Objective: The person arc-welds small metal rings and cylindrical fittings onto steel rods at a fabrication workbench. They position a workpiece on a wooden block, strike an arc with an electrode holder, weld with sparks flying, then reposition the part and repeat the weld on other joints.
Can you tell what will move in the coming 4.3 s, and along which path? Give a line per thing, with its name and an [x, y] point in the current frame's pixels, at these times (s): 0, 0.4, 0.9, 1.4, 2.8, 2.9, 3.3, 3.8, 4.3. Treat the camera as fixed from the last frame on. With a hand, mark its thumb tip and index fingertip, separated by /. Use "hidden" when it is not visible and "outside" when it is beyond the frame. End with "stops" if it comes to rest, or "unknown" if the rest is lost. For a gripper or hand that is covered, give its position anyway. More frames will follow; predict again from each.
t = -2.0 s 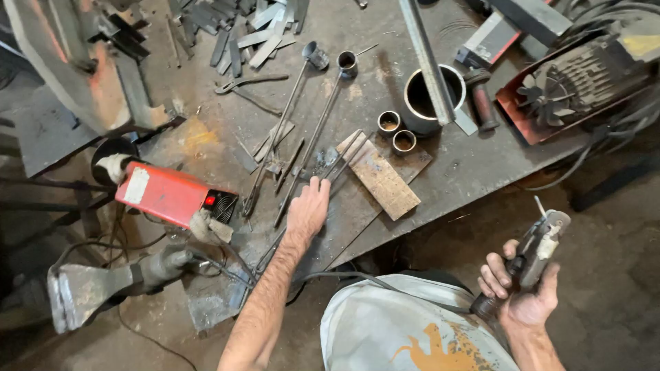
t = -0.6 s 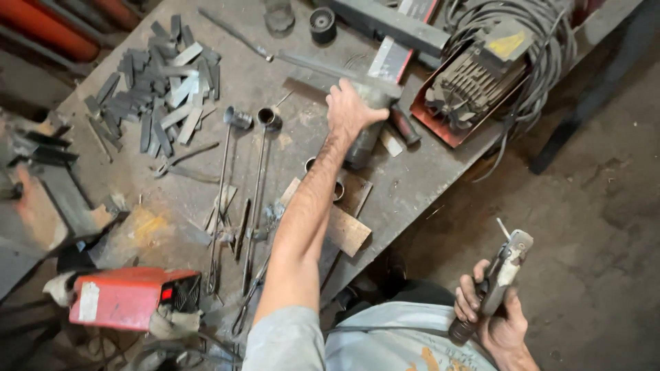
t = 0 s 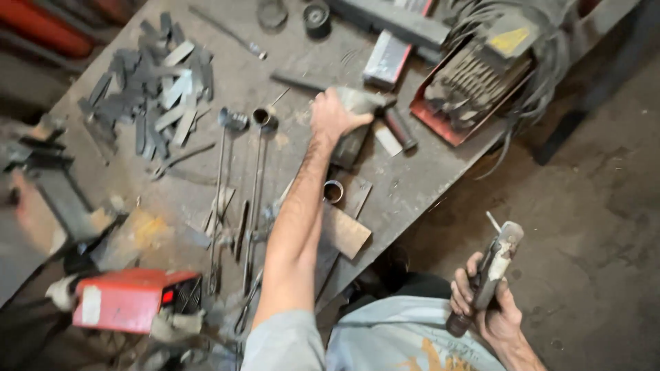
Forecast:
welding electrode holder: [491, 273] [491, 270] [509, 274] [504, 268] [522, 262] [509, 270] [489, 289] [481, 274] [443, 284]
short steel tube fitting: [332, 192] [332, 192] [332, 192] [332, 192] [332, 192] [332, 192] [355, 195] [393, 191] [393, 191]
black welding cable: [371, 323] [365, 324] [371, 322] [352, 318] [333, 326] [330, 323] [301, 330] [326, 308] [310, 315]
left hand: [370, 119]/[331, 96] [374, 122]/[342, 92] [374, 116]/[335, 83] [338, 159]/[316, 140] [290, 273]/[278, 272] [297, 266]/[287, 265] [375, 193]/[351, 193] [295, 263]/[288, 265] [289, 306]/[282, 294]
right hand: [509, 287]/[472, 275] [509, 284]/[472, 272] [528, 290]/[489, 278] [526, 284]/[486, 272] [556, 283]/[504, 271] [536, 295]/[490, 276] [511, 312]/[473, 290] [504, 292]/[468, 282] [460, 304]/[433, 287]

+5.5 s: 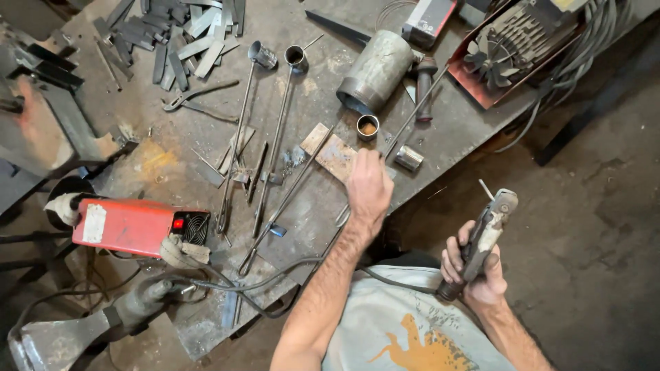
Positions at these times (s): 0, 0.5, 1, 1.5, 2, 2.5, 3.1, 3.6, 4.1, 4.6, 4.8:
welding electrode holder: [483, 241] [482, 237] [479, 241] [462, 243] [454, 246] [444, 244] [435, 241] [435, 240] [431, 240] [440, 211] [431, 201]
steel rod with looped end: [392, 146] [425, 127] [431, 130] stops
steel rod with looped end: [291, 194] [291, 194] [291, 194] [284, 198] [292, 212] [319, 230] [315, 194] [305, 204] [306, 206] stops
black welding cable: [307, 261] [311, 259] [295, 267] [302, 267] [304, 267] [304, 263] [300, 260] [304, 256] [302, 256] [313, 263] [318, 266]
left hand: [382, 162]/[380, 160] [421, 144]/[422, 134] [353, 158]/[353, 147] [266, 225]/[260, 222] [283, 250]/[279, 240] [301, 261]/[298, 252] [284, 229]/[279, 227] [287, 231]/[282, 232] [289, 232]/[284, 232] stops
right hand: [500, 264]/[463, 243] [501, 257]/[463, 241] [495, 261]/[460, 243] [477, 261]/[444, 245] [469, 268]/[440, 252] [457, 265]/[430, 247] [447, 265]/[424, 249] [444, 267]/[422, 246] [439, 264]/[419, 245] [433, 228]/[435, 224] [419, 211]/[425, 208]

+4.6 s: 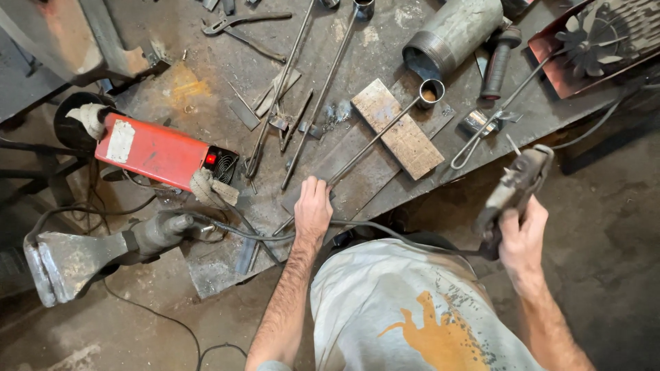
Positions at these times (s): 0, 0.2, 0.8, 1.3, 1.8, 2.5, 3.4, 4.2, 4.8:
welding electrode holder: [513, 194] [501, 181] [473, 185] [469, 169] [447, 152] [442, 142] [434, 126] [433, 120] [436, 121]
black welding cable: [356, 223] [359, 227] [356, 228] [358, 222] [359, 213] [357, 209] [353, 208] [356, 207] [358, 205]
left hand: [330, 189]/[325, 189] [331, 189]/[326, 188] [343, 192]/[330, 186] [344, 193]/[332, 187] [344, 191]/[336, 178] [342, 190]/[334, 173] stops
right hand: [506, 210]/[497, 207] [488, 190]/[489, 188] [461, 200]/[471, 185] [459, 181]/[467, 167] [445, 163]/[460, 150] [450, 154]/[455, 140] [446, 133]/[452, 129] stops

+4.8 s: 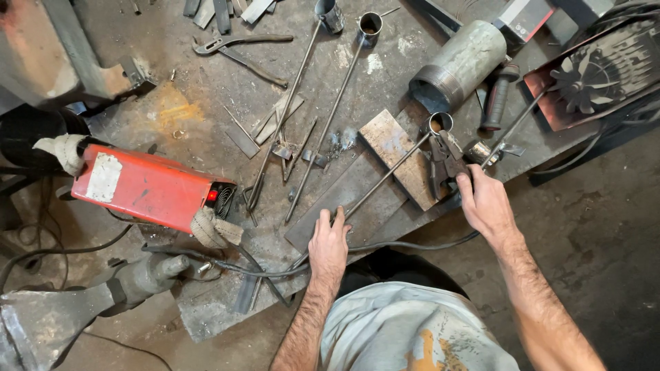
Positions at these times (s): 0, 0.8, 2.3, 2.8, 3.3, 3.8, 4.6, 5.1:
welding electrode holder: [448, 165] [447, 163] [458, 174] [450, 169] [450, 165] [449, 164] [445, 162] [444, 170]
right hand: [461, 175]/[464, 171] [458, 172]/[465, 167] [468, 190]/[473, 181] [463, 177]/[466, 171] [462, 175]/[465, 170] [461, 172]/[464, 169] [452, 174]/[462, 167] [450, 183]/[464, 170]

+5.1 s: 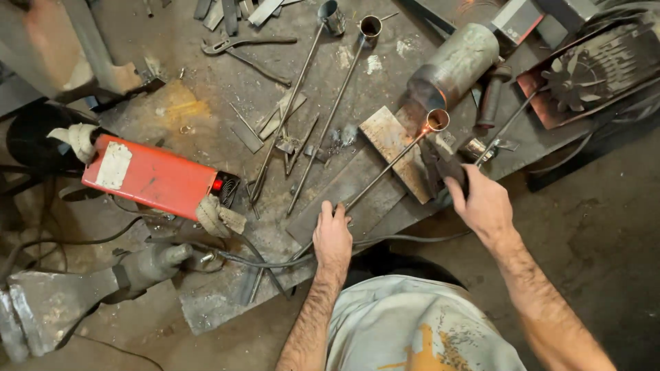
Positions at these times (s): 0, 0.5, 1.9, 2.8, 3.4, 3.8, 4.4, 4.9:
welding electrode holder: [442, 168] [448, 166] [450, 155] [510, 189] [505, 186] [508, 186] [518, 213] [450, 183]
steel rod with looped end: [360, 195] [363, 193] [363, 191] [354, 190] [365, 186] [365, 181] [371, 181] [356, 192]
black welding cable: [368, 240] [368, 241] [368, 235] [365, 250] [370, 246] [371, 242] [381, 247] [368, 248]
right hand: [448, 180]/[461, 168] [454, 178]/[467, 162] [458, 168]/[468, 153] [508, 196]/[506, 201] [493, 199]/[499, 206] [502, 197]/[505, 201] [515, 206]/[511, 209] [447, 198]/[466, 185]

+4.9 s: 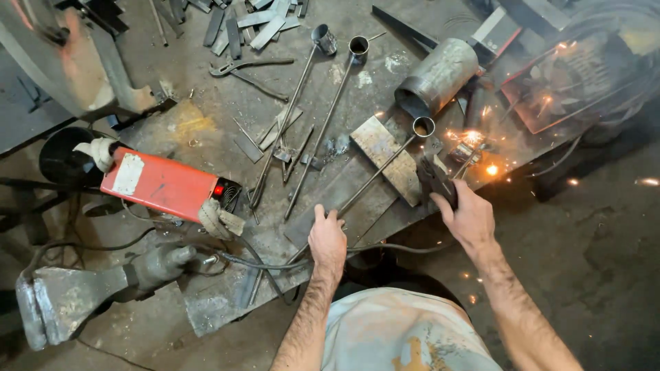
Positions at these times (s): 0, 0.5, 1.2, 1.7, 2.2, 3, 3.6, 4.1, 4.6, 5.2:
welding electrode holder: [436, 182] [427, 166] [425, 162] [421, 162] [432, 161] [463, 303] [493, 370] hidden hidden [571, 274]
steel rod with looped end: [353, 199] [351, 198] [351, 203] [353, 201] [352, 200] [339, 218] stops
black welding cable: [363, 248] [359, 240] [360, 239] [360, 239] [292, 265] [346, 271] outside outside outside [435, 301]
left hand: [342, 219]/[336, 218] [337, 219]/[332, 212] [334, 221]/[330, 210] [337, 221]/[331, 212] [336, 221]/[331, 212] [386, 299]/[372, 273] outside outside outside [584, 309]/[562, 285]
right hand: [434, 196]/[451, 183] [426, 178]/[440, 167] [423, 171]/[439, 161] [421, 172]/[439, 164] [424, 174]/[441, 159] [481, 306]/[446, 294] outside/[480, 355] unknown

